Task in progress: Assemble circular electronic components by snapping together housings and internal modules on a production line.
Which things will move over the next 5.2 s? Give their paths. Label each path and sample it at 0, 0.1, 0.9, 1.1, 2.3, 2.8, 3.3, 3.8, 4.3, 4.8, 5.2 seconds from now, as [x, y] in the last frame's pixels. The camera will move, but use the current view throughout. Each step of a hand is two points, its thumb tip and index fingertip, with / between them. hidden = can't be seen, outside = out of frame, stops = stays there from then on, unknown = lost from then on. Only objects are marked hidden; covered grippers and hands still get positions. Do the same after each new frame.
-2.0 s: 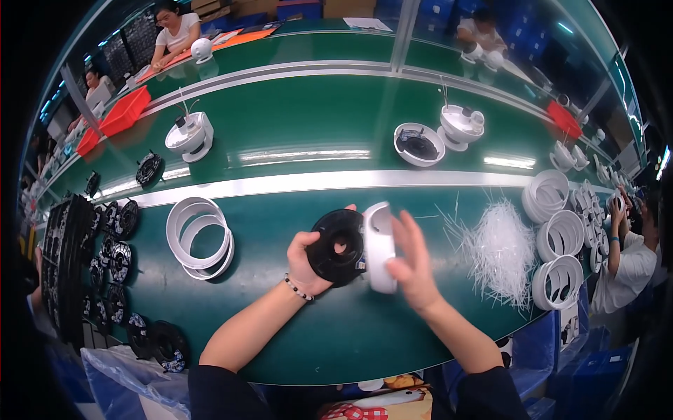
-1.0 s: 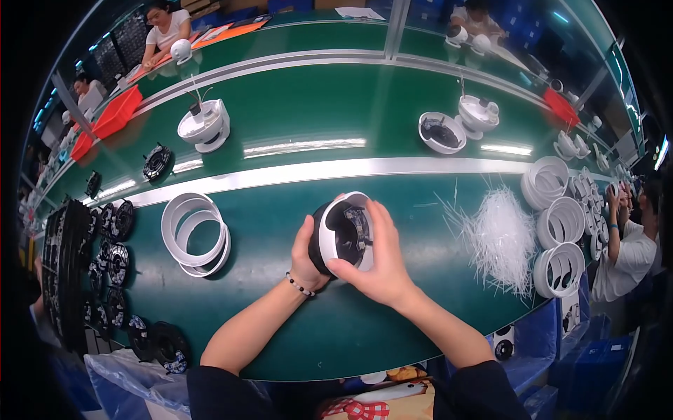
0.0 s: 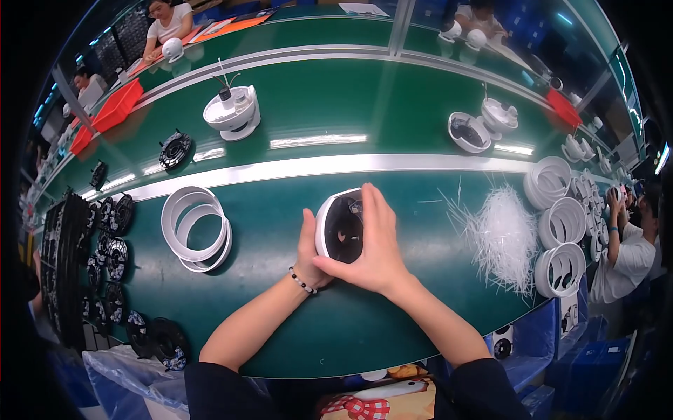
black circular module: [346, 229] [344, 227] [355, 235] [365, 194] [504, 136] stops
white housing ring: [344, 228] [342, 227] [354, 235] [366, 191] [504, 135] stops
black circular module: [175, 151] [175, 151] [175, 151] [175, 151] [175, 151] [262, 139] [295, 121] [339, 188] [344, 207] [347, 227] [344, 228]
white housing ring: [193, 223] [193, 223] [193, 223] [193, 223] [213, 221] [414, 267] [405, 265] [399, 263] [377, 218] [367, 221] [357, 223]
left hand: [299, 205]/[356, 201] [300, 202]/[356, 200] [344, 229]/[364, 193] [353, 167]/[377, 169] [156, 146]/[155, 141] [262, 125]/[251, 110] [273, 129]/[272, 124] [312, 193]/[311, 171] [351, 246]/[349, 200] [307, 190]/[352, 193] [308, 192]/[354, 198]
right hand: [320, 261]/[372, 188] [319, 260]/[369, 187] [325, 271]/[382, 195] [350, 216]/[392, 162] [221, 188]/[227, 187] [386, 251]/[387, 246] [379, 306]/[385, 240] [388, 294]/[406, 220] [367, 237]/[404, 185] unknown

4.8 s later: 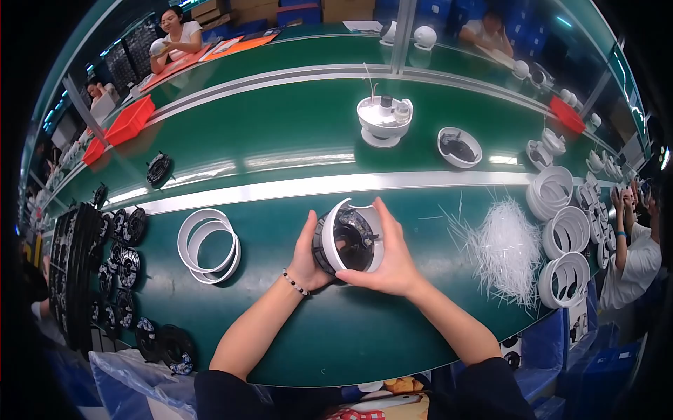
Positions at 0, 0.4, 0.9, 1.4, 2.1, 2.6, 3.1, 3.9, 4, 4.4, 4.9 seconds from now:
black circular module: [345, 244] [342, 244] [340, 251] [338, 262] [328, 257] [325, 235] [301, 144] [373, 138] stops
white housing ring: [362, 238] [352, 240] [338, 251] [333, 261] [324, 259] [322, 239] [299, 143] [374, 136] stops
white housing ring: [206, 241] [206, 241] [206, 241] [206, 241] [206, 241] [206, 241] [206, 241] [177, 226] [197, 171] [405, 183] [393, 200]
left hand: [311, 209]/[354, 212] [312, 210]/[356, 217] [305, 210]/[360, 221] [310, 211]/[363, 227] [316, 242]/[349, 232] [305, 211]/[309, 229] [305, 127]/[318, 147] [157, 191]/[157, 195] [174, 160]/[179, 156] [404, 218]/[396, 183] [248, 136]/[225, 126]

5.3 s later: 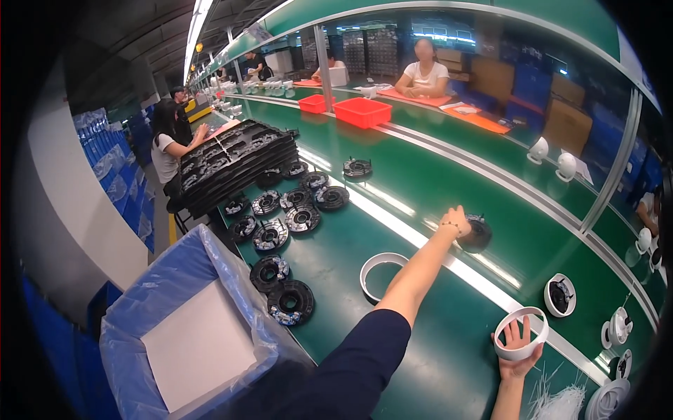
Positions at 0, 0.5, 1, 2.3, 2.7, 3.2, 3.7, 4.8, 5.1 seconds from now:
black circular module: [473, 233] [506, 252] [537, 273] [516, 316] [509, 326] [511, 320] [507, 319] [516, 323] [517, 310]
white housing ring: [520, 333] [518, 333] [520, 330] [532, 332] [536, 330] [506, 321] [509, 322] [507, 322] [508, 308]
left hand: [464, 222]/[457, 209] [494, 237]/[484, 242] [517, 267]/[508, 244] [493, 285]/[515, 308] [497, 294]/[514, 314] [495, 298]/[512, 307] [489, 294]/[507, 302] [493, 290]/[519, 311] [491, 278]/[519, 299]
right hand: [543, 344]/[527, 314] [538, 343]/[526, 314] [542, 341]/[526, 315] [557, 346]/[539, 310] [558, 348]/[547, 306] [479, 332]/[531, 315] [487, 337]/[531, 316] [478, 331]/[537, 308] [482, 314]/[539, 294]

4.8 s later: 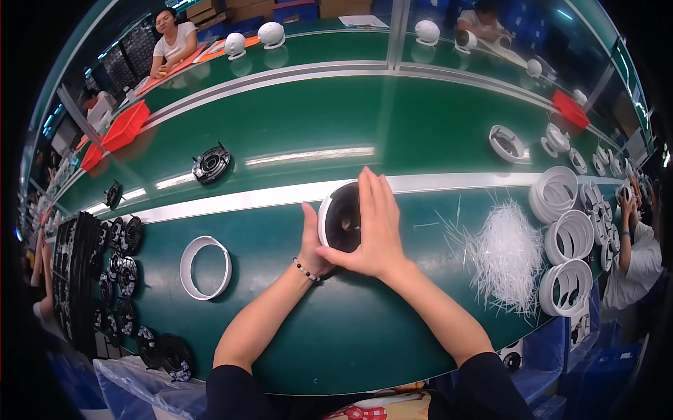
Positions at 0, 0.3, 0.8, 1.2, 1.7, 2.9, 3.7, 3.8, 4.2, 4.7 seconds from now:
black circular module: [347, 218] [328, 209] [323, 223] [376, 229] [370, 143] [431, 142] stops
white housing ring: [345, 218] [325, 209] [318, 224] [377, 234] [371, 142] [432, 141] stops
black circular module: [212, 165] [212, 165] [212, 165] [212, 165] [212, 165] [212, 165] [313, 164] [312, 146] [333, 224] [311, 251]
white housing ring: [205, 268] [205, 268] [205, 268] [205, 268] [205, 268] [407, 203] [434, 246] [423, 247] [361, 229] [354, 240]
left hand: [300, 200]/[356, 193] [283, 193]/[341, 184] [313, 217]/[338, 171] [339, 204]/[344, 207] [344, 128]/[346, 150] [412, 240]/[425, 187] [304, 157]/[308, 139] [306, 154]/[302, 142] [329, 245]/[316, 205] [293, 218]/[327, 206]
right hand: [324, 249]/[371, 178] [306, 234]/[358, 164] [313, 235]/[365, 164] [414, 186]/[402, 212] [427, 198]/[411, 195] [382, 248]/[425, 184] [422, 289]/[441, 219] [428, 281]/[427, 217] [353, 256]/[382, 198] [348, 253]/[375, 209]

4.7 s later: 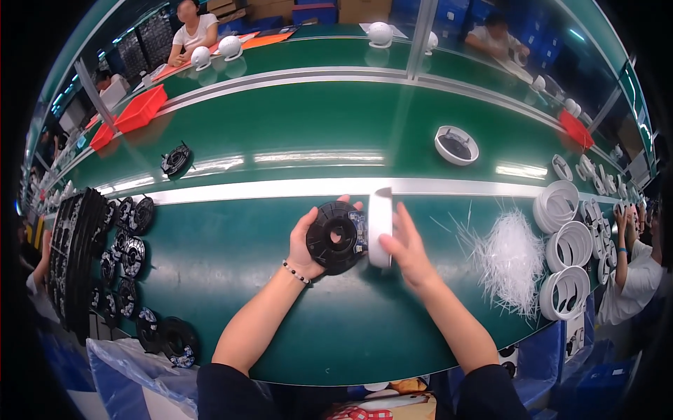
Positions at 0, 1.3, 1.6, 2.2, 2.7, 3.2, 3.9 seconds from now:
black circular module: [336, 237] hidden [346, 241] [348, 233] [339, 228] [328, 213] [359, 226]
white housing ring: [381, 228] [356, 240] [355, 238] [345, 231] [336, 227] [324, 211] [359, 229]
right hand: [372, 242]/[394, 205] [339, 258]/[385, 209] [337, 261]/[384, 209] [320, 256]/[370, 202] [317, 249]/[364, 194] [300, 237]/[353, 179] [405, 204]/[388, 218]

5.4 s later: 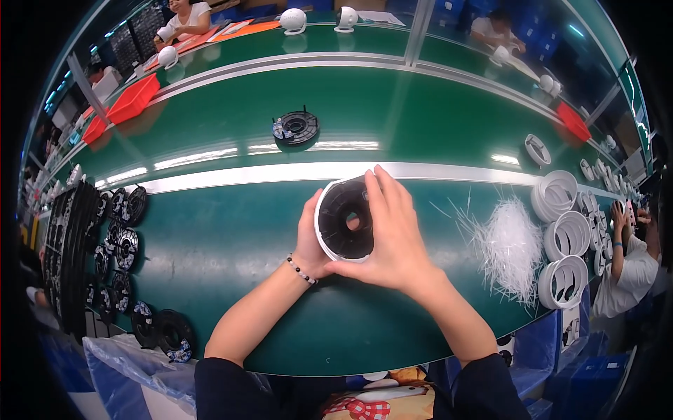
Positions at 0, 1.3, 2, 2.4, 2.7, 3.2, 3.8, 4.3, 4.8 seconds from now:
black circular module: [350, 219] [335, 210] [252, 128] [330, 122] stops
white housing ring: [348, 219] [335, 213] [254, 127] [330, 120] stops
black circular module: [296, 128] [296, 128] [296, 128] [296, 128] [392, 125] [367, 167] [359, 191] [386, 210] [384, 251]
white housing ring: [566, 282] [566, 282] [568, 281] [571, 278] [545, 259] [400, 292] [381, 277] [399, 219] [375, 229]
left hand: [319, 188]/[360, 185] [303, 186]/[338, 181] [233, 109]/[232, 108] [347, 104]/[334, 89] [363, 130]/[352, 113] [324, 165]/[332, 156] [325, 192]/[302, 149] [352, 230]/[340, 174] [332, 200]/[384, 207]
right hand: [337, 263]/[377, 174] [319, 253]/[358, 169] [565, 300]/[570, 287] [547, 288]/[553, 292] [528, 303]/[531, 299] [422, 316]/[422, 267] [383, 313]/[382, 247] [380, 258]/[427, 191] [363, 277]/[407, 185]

